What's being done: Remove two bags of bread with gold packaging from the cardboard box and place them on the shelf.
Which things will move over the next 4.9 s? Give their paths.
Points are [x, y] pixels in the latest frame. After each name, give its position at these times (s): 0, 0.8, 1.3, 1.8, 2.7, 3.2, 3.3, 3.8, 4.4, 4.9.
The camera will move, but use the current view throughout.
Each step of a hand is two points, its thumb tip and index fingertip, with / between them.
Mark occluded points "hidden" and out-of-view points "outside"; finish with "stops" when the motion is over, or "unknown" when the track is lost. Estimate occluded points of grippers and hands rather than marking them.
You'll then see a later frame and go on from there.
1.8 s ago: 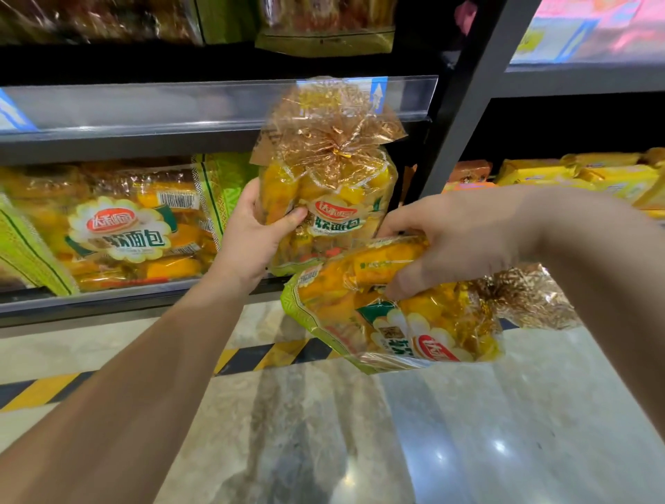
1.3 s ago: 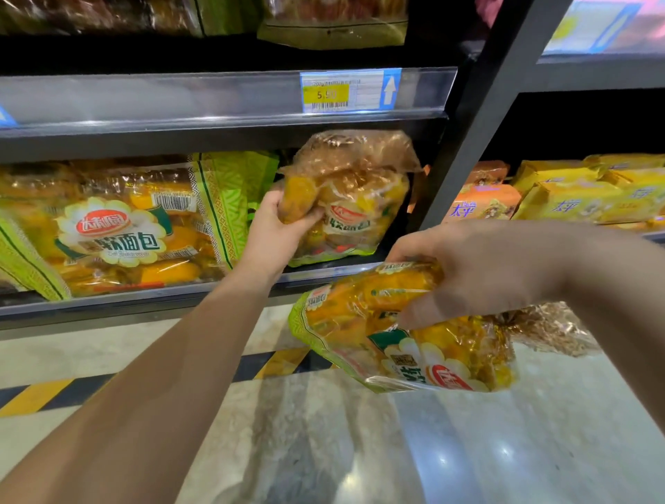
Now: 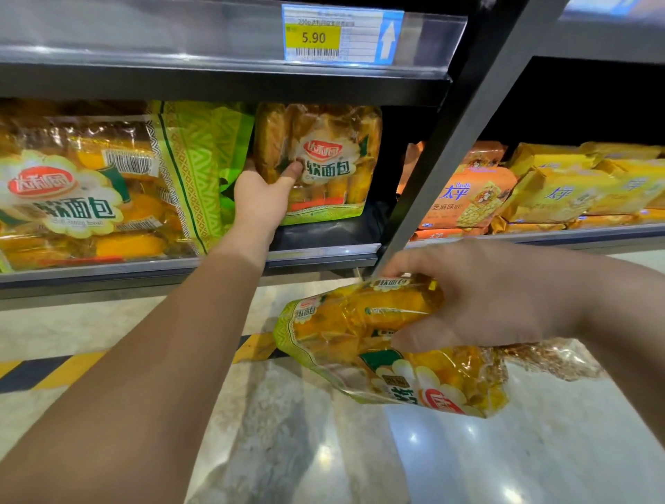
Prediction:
gold-tied bread bag with green trim: [320, 161] [312, 157] [300, 164] [300, 164] hidden hidden hidden hidden hidden hidden
gold-tied bread bag with green trim: [400, 348] [395, 365] [411, 340] [335, 252] [311, 158] [307, 181] [308, 177] [312, 174] [315, 177] hidden
left hand: [299, 156]/[263, 158] [303, 168]/[253, 169] [356, 342]/[344, 238] [301, 272]/[285, 205] [274, 195]/[247, 143] [269, 157]/[251, 162] [269, 150]/[245, 159] [278, 141]/[245, 168] [291, 192]/[237, 185] [96, 235]/[54, 66]
right hand: [384, 342]/[372, 290] [366, 336]/[357, 281] [358, 311]/[345, 228] [468, 181]/[522, 57] [343, 196]/[373, 150] [345, 162]/[351, 174] [343, 152]/[357, 167] [355, 142]/[371, 161] [352, 215]/[372, 207] [274, 211]/[280, 91]

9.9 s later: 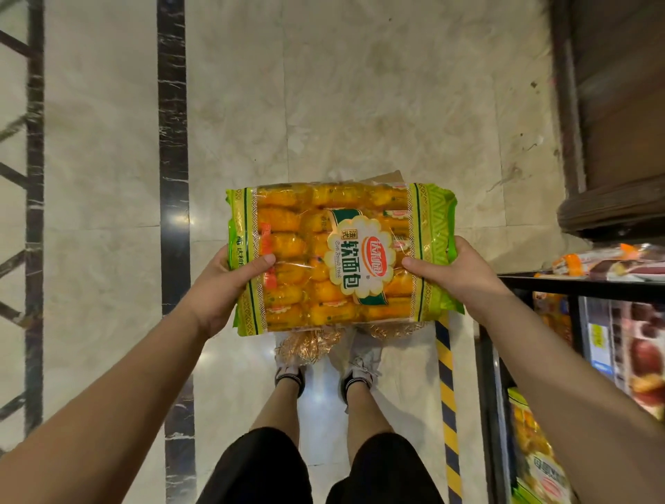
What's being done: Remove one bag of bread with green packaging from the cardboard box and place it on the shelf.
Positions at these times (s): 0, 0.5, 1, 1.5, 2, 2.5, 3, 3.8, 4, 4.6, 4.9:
large green-edged bread bag: [341, 257] [458, 223] hidden hidden hidden hidden hidden outside outside outside outside
left hand: [277, 258]/[270, 235] [207, 205]/[219, 123] unknown
right hand: [400, 261]/[422, 242] [664, 304]/[633, 235] unknown

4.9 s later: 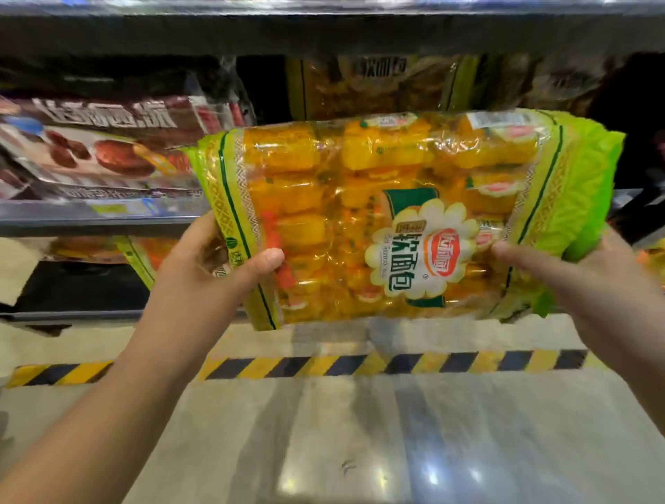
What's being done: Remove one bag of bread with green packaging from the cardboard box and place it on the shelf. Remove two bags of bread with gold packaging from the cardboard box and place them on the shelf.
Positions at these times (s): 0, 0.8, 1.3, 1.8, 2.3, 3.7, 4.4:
large green-edged bread bag: [395, 218] [427, 144] [408, 119] [398, 107] [398, 99] hidden hidden
left hand: [281, 252]/[267, 214] [334, 113]/[316, 101] [329, 108]/[300, 98] [318, 125]/[284, 78] [334, 148]/[294, 120] unknown
right hand: [498, 244]/[502, 208] [522, 136]/[528, 116] [503, 92]/[515, 89] [466, 109]/[497, 107] [439, 146]/[471, 149] unknown

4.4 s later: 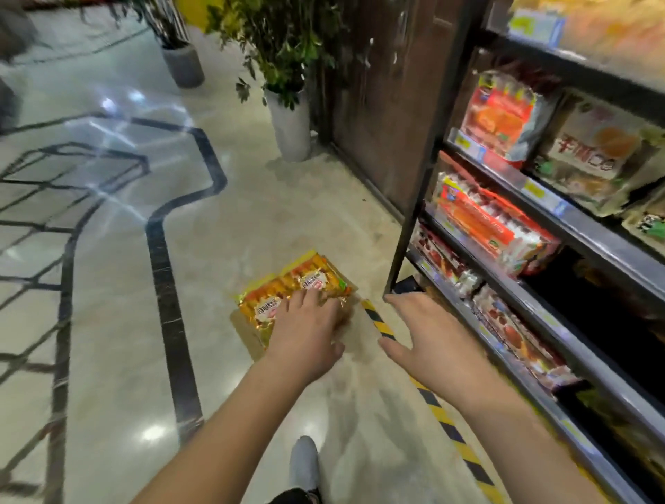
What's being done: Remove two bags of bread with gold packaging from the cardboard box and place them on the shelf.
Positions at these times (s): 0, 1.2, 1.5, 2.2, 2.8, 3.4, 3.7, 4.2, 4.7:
gold-tied bread bag with yellow trim: [266, 306] [266, 306] [266, 306] [267, 305] [250, 292] [275, 279] [298, 276] [335, 269] [352, 268]
left hand: [346, 340]/[336, 299] [274, 281]/[263, 267] [276, 304]/[264, 293] [272, 310]/[267, 329] [244, 301]/[235, 291] [268, 278]/[273, 262] [282, 267]/[281, 246] [299, 279]/[283, 287] [308, 286]/[303, 295]
right hand: [380, 333]/[383, 288] [310, 254]/[310, 242] [316, 275]/[317, 265] [319, 284]/[321, 274] [289, 277]/[288, 261] [282, 286]/[278, 270] [303, 281]/[303, 271] [340, 270]/[345, 263] [358, 269]/[363, 265]

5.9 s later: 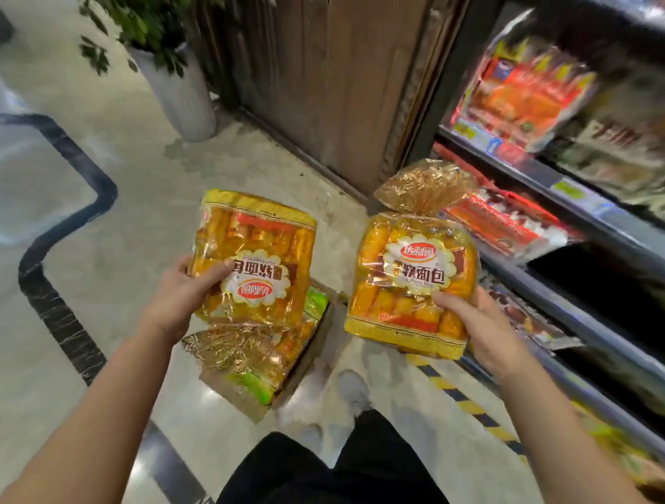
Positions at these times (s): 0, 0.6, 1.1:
gold-tied bread bag with yellow trim: [414, 279] [597, 498] outside
gold-tied bread bag with yellow trim: [255, 265] [432, 376] outside
left hand: [234, 269]/[224, 262] [403, 352]/[393, 340] outside/[581, 494]
right hand: [430, 296]/[435, 272] outside/[641, 502] outside

